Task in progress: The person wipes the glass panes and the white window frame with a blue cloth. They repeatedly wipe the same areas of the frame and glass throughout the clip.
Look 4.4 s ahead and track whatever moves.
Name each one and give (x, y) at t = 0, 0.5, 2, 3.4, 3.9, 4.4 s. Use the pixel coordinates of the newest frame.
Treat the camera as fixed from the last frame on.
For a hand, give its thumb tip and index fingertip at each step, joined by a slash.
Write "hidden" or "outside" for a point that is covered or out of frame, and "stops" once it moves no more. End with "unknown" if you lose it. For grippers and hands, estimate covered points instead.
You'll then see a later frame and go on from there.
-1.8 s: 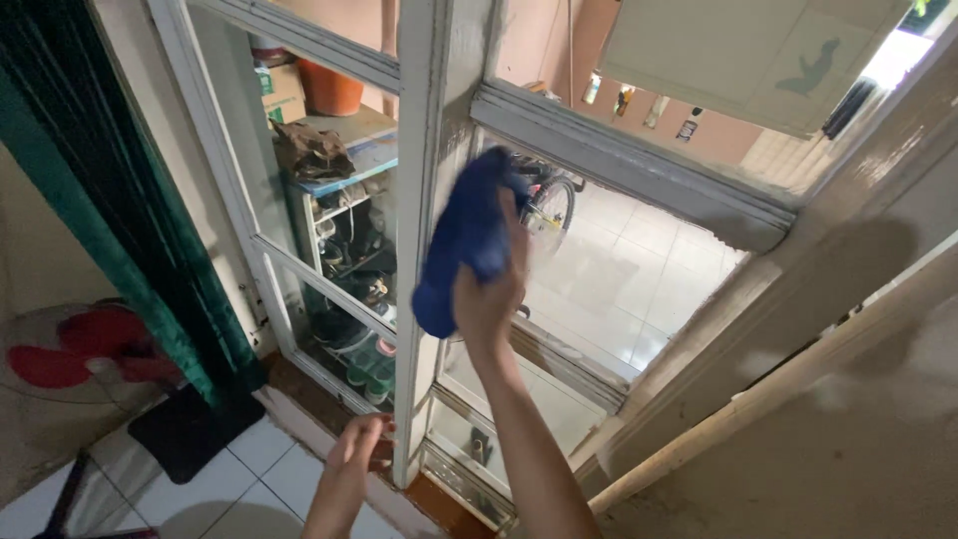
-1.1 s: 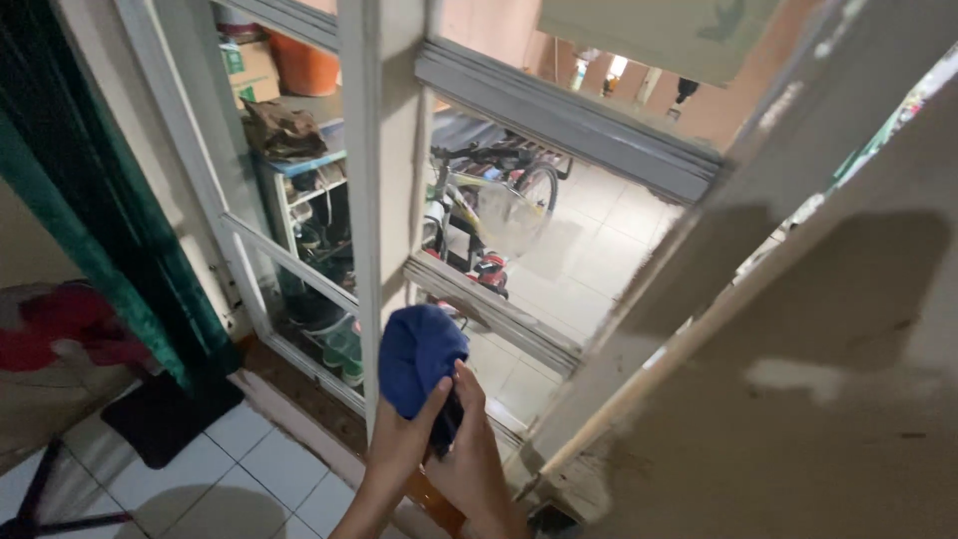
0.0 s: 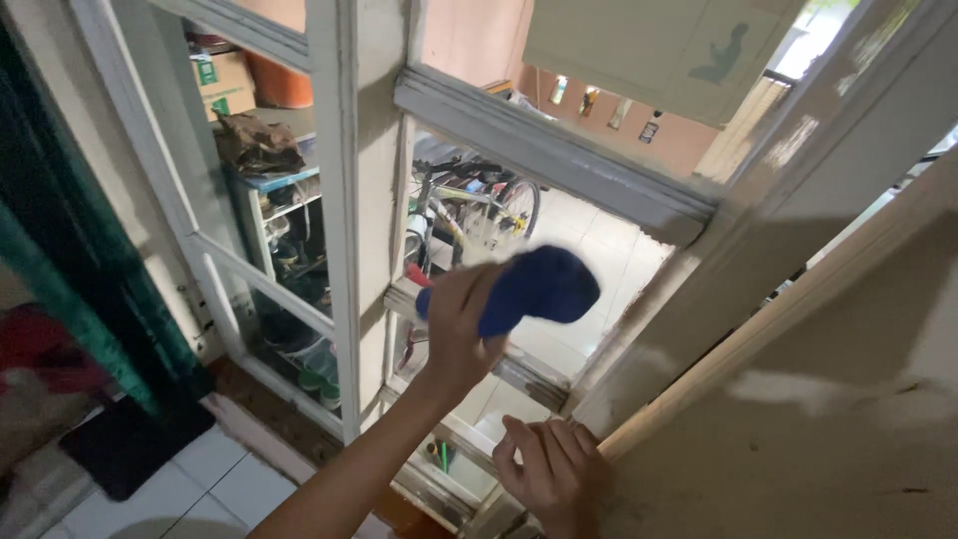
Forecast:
blue cloth: (524, 290) (488, 353) (331, 348) (370, 298) (363, 205) (370, 309)
left hand: (513, 313)/(508, 270) (472, 378)/(483, 337) (312, 366)/(325, 335) (372, 320)/(352, 269) (378, 241)/(340, 161) (379, 329)/(340, 274)
right hand: (510, 433)/(505, 423) (510, 432)/(506, 426) (307, 379)/(371, 324) (354, 329)/(379, 305) (344, 256)/(395, 225) (358, 340)/(384, 313)

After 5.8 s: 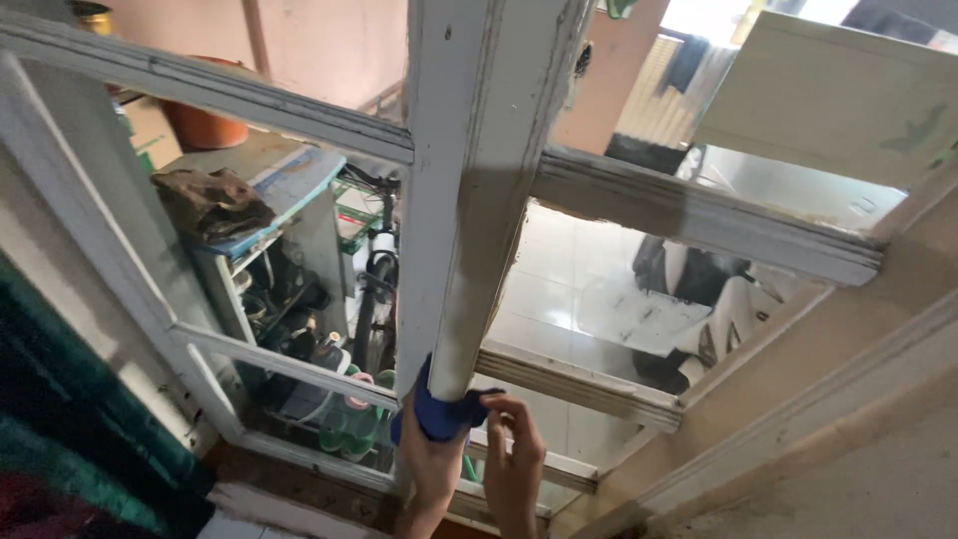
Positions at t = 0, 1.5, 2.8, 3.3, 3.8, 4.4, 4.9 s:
blue cloth: (445, 409) (445, 394) (448, 434) (482, 483) outside outside (547, 534)
left hand: (471, 414)/(421, 384) (428, 464)/(404, 393) (397, 450)/(399, 435) outside/(536, 506) outside/(523, 501) outside (549, 519)/(526, 488)
right hand: (498, 418)/(485, 408) (408, 389)/(481, 374) (445, 447)/(478, 420) unknown

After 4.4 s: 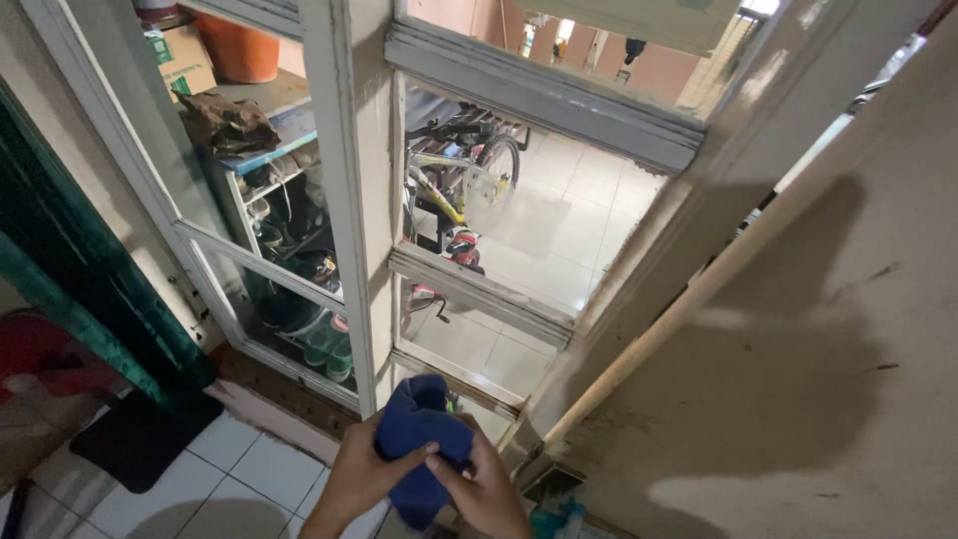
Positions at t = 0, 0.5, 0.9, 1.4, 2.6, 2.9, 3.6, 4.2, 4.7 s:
blue cloth: (421, 443) (425, 412) (562, 233) (436, 254) (549, 297) (482, 196) (480, 356) (420, 430) (433, 453)
left hand: (434, 443)/(416, 429) (412, 387)/(404, 363) (309, 300)/(328, 297) (320, 265)/(336, 275) (390, 325)/(398, 348) (370, 324)/(377, 348) (406, 373)/(413, 379) (421, 415)/(424, 420) (419, 454)/(399, 408)
right hand: (431, 452)/(439, 423) (428, 420)/(443, 408) (509, 269)/(546, 262) (404, 259)/(422, 241) (524, 313)/(568, 304) (477, 225)/(472, 217) (473, 375)/(499, 352) (398, 457)/(451, 397) (453, 440)/(451, 440)

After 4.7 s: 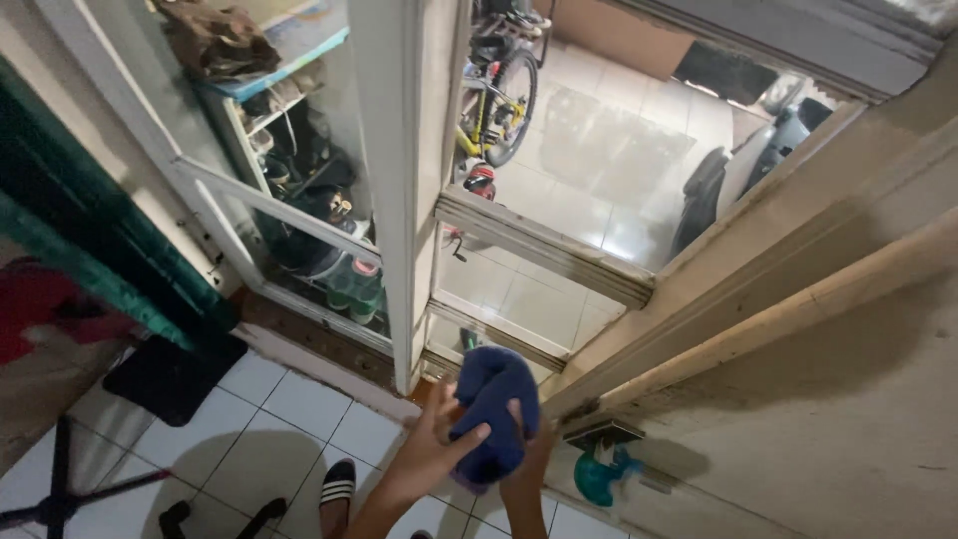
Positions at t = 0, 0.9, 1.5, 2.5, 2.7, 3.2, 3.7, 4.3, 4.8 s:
blue cloth: (493, 413) (528, 313) (447, 284) (556, 338) (534, 320) (464, 301) (468, 300) (451, 262) (492, 318)
left hand: (485, 420)/(453, 368) (405, 353)/(417, 354) (359, 338)/(374, 347) (420, 351)/(437, 366) (407, 330)/(422, 346) (351, 302)/(364, 300) (349, 297)/(329, 302) (352, 300)/(341, 301) (377, 289)/(383, 287)
right hand: (511, 399)/(506, 396) (523, 313)/(563, 319) (436, 310)/(435, 278) (541, 353)/(589, 335) (524, 326)/(579, 317) (444, 323)/(477, 287) (452, 314)/(496, 291) (430, 276)/(480, 250) (477, 339)/(492, 310)

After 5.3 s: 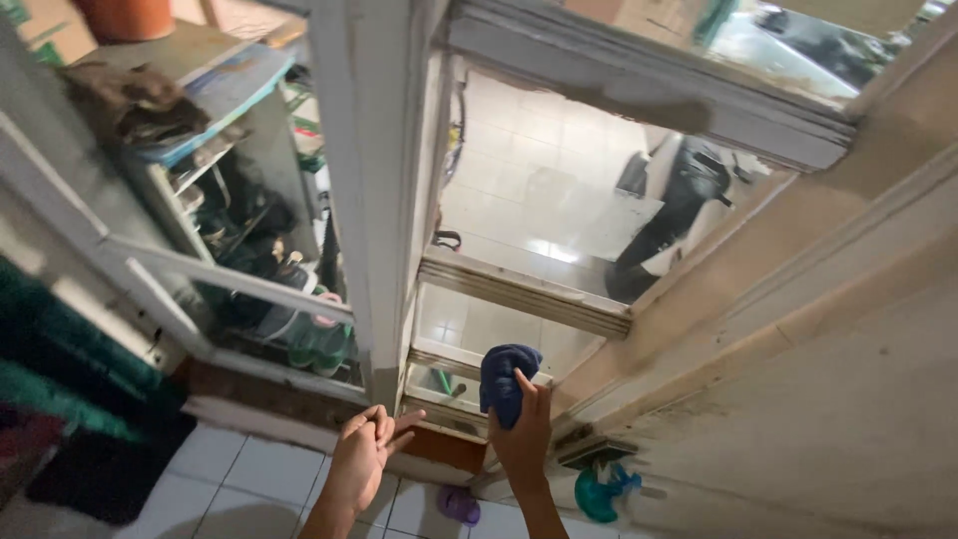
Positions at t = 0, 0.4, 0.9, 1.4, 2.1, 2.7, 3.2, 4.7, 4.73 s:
blue cloth: (507, 380) (524, 368) (507, 359) (460, 337) (457, 378) (495, 400) (556, 366) (438, 341) (437, 346)
left hand: (381, 437)/(375, 437) (367, 436)/(356, 437) (335, 372)/(316, 385) (284, 304)/(345, 331) (360, 360)/(375, 373) (359, 413)/(387, 425) (398, 391)/(421, 408) (339, 374)/(354, 384) (347, 376)/(362, 384)
right hand: (498, 407)/(518, 372) (512, 389)/(542, 360) (492, 372)/(526, 359) (439, 354)/(477, 336) (453, 399)/(475, 359) (489, 420)/(506, 383) (528, 391)/(571, 353) (430, 374)/(431, 331) (434, 375)/(428, 337)

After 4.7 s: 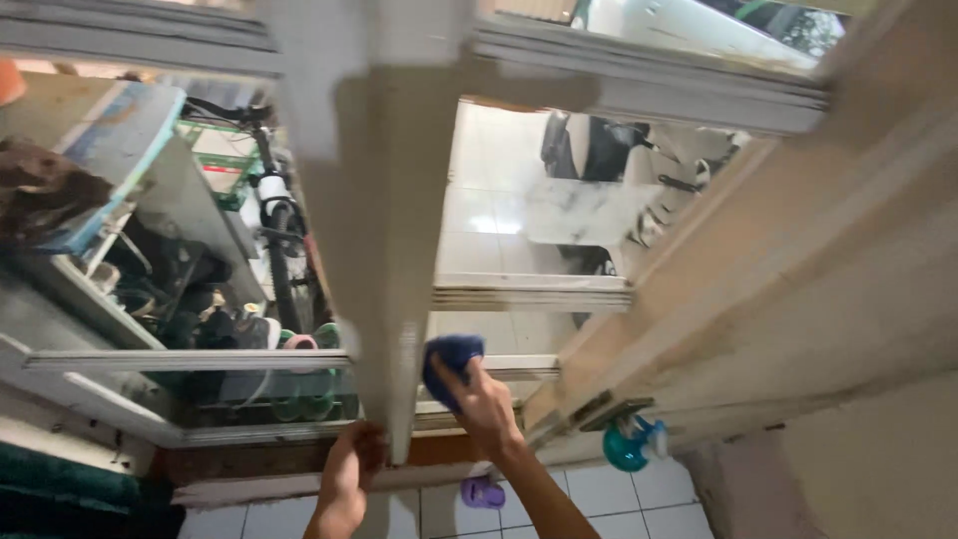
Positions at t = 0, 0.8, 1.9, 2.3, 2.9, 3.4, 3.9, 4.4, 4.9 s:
blue cloth: (451, 367) (548, 358) (423, 389) (415, 346) (402, 420) (346, 433) (328, 460) (274, 438) (170, 216)
left hand: (366, 423)/(383, 427) (469, 417)/(490, 425) (346, 402)/(361, 394) (381, 379)/(371, 333) (379, 408)/(382, 407) (326, 435)/(325, 416) (318, 482)/(306, 460) (283, 463)/(261, 421) (101, 283)/(99, 211)
right hand: (454, 395)/(441, 361) (543, 397)/(557, 347) (428, 415)/(445, 377) (399, 380)/(454, 331) (388, 444)/(406, 406) (368, 431)/(394, 387) (348, 435)/(359, 420) (256, 507)/(299, 417) (159, 250)/(219, 211)

